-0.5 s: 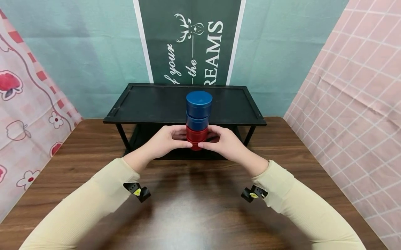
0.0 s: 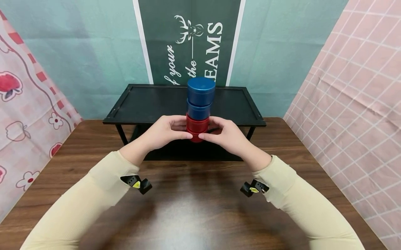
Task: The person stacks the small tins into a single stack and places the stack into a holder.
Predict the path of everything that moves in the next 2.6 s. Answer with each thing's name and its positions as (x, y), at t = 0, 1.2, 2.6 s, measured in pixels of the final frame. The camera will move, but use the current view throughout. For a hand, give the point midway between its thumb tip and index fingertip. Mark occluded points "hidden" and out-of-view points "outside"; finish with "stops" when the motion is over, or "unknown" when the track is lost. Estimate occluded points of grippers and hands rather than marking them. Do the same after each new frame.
stack of blue and red tins: (199, 109) (199, 90) (203, 85)
left hand: (196, 127) (197, 108) (201, 101)
right hand: (203, 128) (203, 107) (207, 101)

